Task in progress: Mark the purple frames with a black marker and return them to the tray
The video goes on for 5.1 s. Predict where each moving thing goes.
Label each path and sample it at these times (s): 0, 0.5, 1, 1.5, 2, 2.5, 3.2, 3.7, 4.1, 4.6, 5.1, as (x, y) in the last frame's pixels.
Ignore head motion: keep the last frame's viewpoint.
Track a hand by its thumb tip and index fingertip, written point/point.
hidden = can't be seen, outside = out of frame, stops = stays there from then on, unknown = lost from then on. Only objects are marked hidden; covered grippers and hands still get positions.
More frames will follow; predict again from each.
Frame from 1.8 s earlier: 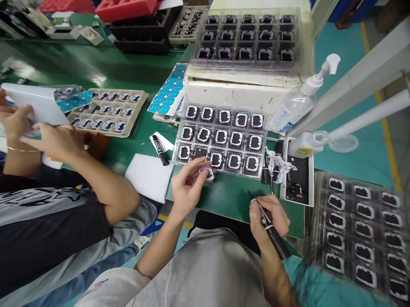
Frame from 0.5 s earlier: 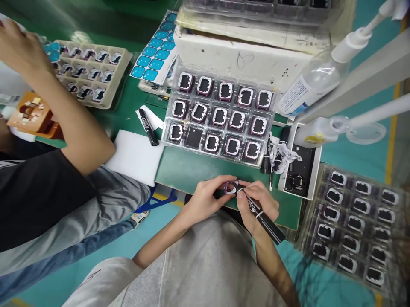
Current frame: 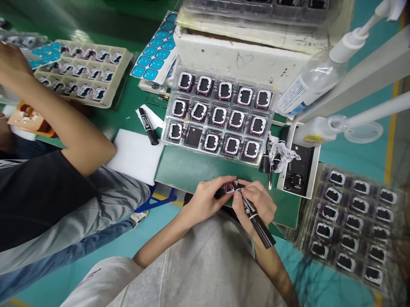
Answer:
black marker pen: (254, 217) (258, 214) (255, 217) (256, 217) (255, 216) (253, 215) (269, 223) (267, 220) (266, 218) (268, 221) (265, 216)
purple square frame: (229, 187) (228, 187) (228, 187) (230, 186) (230, 186) (230, 187) (211, 166) (195, 136) stops
purple square frame: (211, 142) (211, 142) (211, 142) (211, 142) (211, 142) (211, 142) (211, 142) (211, 142) (212, 145) (227, 177) (237, 184)
left hand: (231, 191)/(236, 179) (233, 192)/(235, 180) (233, 192)/(236, 180) (233, 194)/(235, 179) (234, 196)/(235, 180) (233, 196)/(235, 180) (219, 177)/(214, 157) (202, 143)/(205, 125) (215, 147)/(215, 141) (234, 182)/(230, 168) (240, 192)/(243, 178)
right hand: (234, 195)/(236, 195) (236, 193)/(237, 195) (235, 195)/(235, 195) (235, 195)/(236, 196) (235, 192)/(236, 193) (236, 192)/(235, 194) (247, 197)/(252, 197) (245, 197)/(252, 196) (245, 197)/(253, 196) (247, 196)/(254, 196) (243, 193)/(247, 193)

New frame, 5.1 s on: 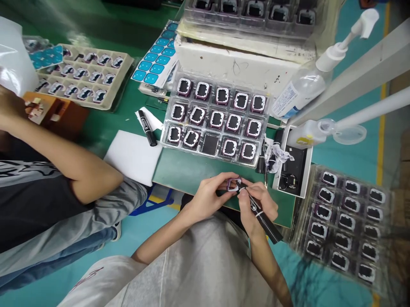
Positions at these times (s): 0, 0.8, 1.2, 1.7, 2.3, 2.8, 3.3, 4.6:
left hand: (237, 192)/(239, 178) (235, 191)/(240, 180) (234, 191)/(239, 179) (234, 191)/(240, 180) (236, 191)/(240, 179) (237, 192)/(240, 178) (238, 195)/(239, 177) (230, 154)/(232, 142)
right hand: (239, 192)/(243, 193) (240, 192)/(242, 193) (239, 190)/(239, 192) (239, 190)/(239, 193) (239, 190)/(239, 193) (239, 190)/(241, 192) (239, 194)/(242, 194) (247, 196)/(254, 196)

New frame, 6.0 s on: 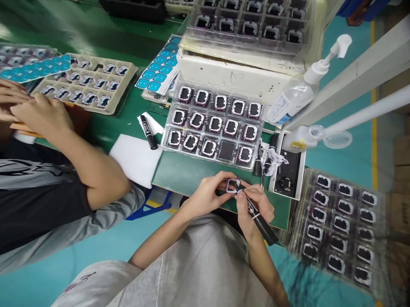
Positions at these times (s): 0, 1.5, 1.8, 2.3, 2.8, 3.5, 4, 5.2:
black marker pen: (257, 217) (255, 216) (254, 216) (256, 218) (254, 216) (260, 221) (267, 220) (268, 222)
purple square frame: (233, 186) (232, 188) (231, 188) (232, 186) (232, 186) (232, 186) (228, 165) (226, 152)
purple square frame: (245, 154) (245, 154) (245, 154) (245, 154) (245, 154) (245, 154) (245, 154) (228, 183)
left hand: (237, 194)/(237, 180) (235, 194)/(237, 181) (236, 194)/(237, 181) (237, 194)/(236, 180) (235, 195)/(237, 182) (240, 199)/(235, 179) (233, 173)/(232, 155) (232, 192)/(229, 179)
right hand: (238, 195)/(241, 195) (237, 192)/(239, 195) (237, 193)/(238, 195) (238, 192)/(239, 196) (237, 190)/(239, 193) (241, 198)/(246, 197) (251, 198)/(257, 199) (250, 200)/(257, 200)

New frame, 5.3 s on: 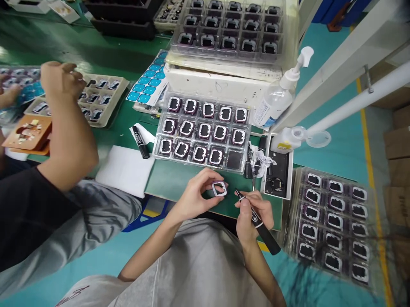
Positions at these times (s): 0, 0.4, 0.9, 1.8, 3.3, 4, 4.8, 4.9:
black marker pen: (258, 223) (252, 218) (249, 217) (244, 218) (248, 218) (262, 227) stops
purple square frame: (219, 188) (225, 187) (226, 187) (225, 188) (227, 188) (233, 159) stops
left hand: (224, 196)/(223, 182) (229, 196)/(229, 180) (226, 195)/(231, 183) (224, 195)/(231, 184) (234, 201)/(230, 183) (232, 167)/(239, 150) (178, 128)/(174, 127) (179, 129)/(174, 128)
right hand: (241, 202)/(246, 202) (234, 198)/(239, 199) (232, 196)/(234, 197) (230, 194)/(230, 197) (232, 195)/(234, 196) (250, 204)/(254, 206) (248, 203)/(243, 208) (248, 203)/(244, 207)

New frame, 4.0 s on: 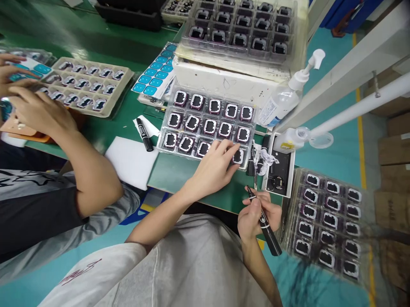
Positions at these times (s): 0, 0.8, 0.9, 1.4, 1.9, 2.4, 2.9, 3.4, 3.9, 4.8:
black marker pen: (264, 223) (263, 223) (263, 223) (261, 220) (258, 215) (253, 214) (253, 214) (248, 216) (249, 216) (251, 214)
purple square frame: (175, 119) (177, 118) (176, 115) (224, 180) (228, 184) stops
left hand: (236, 164)/(243, 148) (183, 124)/(180, 122) (185, 124)/(180, 123) (234, 189)/(229, 173) (235, 197)/(232, 178) (234, 194)/(232, 183) (232, 194)/(232, 183) (233, 194)/(233, 184) (234, 193)/(232, 184) (235, 195)/(231, 181)
right hand: (253, 200)/(256, 203) (250, 199)/(245, 204) (250, 200)/(245, 203) (247, 198)/(251, 200) (241, 193)/(246, 193) (236, 193)/(238, 195) (236, 192)/(238, 195) (234, 194)/(233, 194) (233, 193)/(234, 193) (234, 190)/(235, 194)

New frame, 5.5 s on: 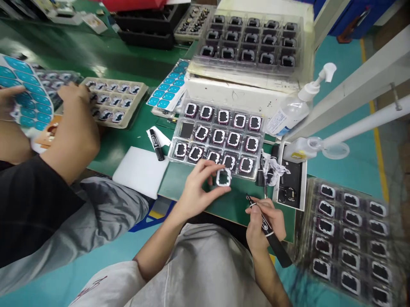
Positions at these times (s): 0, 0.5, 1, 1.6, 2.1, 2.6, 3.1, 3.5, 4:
black marker pen: (268, 231) (266, 229) (267, 231) (269, 231) (265, 226) (264, 223) stops
purple square frame: (224, 177) (184, 128) stops
purple square frame: (201, 133) (201, 133) (202, 134) (235, 188) (238, 195) stops
left hand: (229, 185)/(225, 167) (188, 129)/(189, 119) (203, 135)/(204, 135) (242, 201)/(237, 180) (238, 202)/(243, 189) stops
right hand: (250, 208)/(256, 207) (248, 207)/(254, 208) (250, 205)/(254, 207) (250, 207)/(255, 208) (246, 202)/(250, 203) (245, 200)/(248, 202) stops

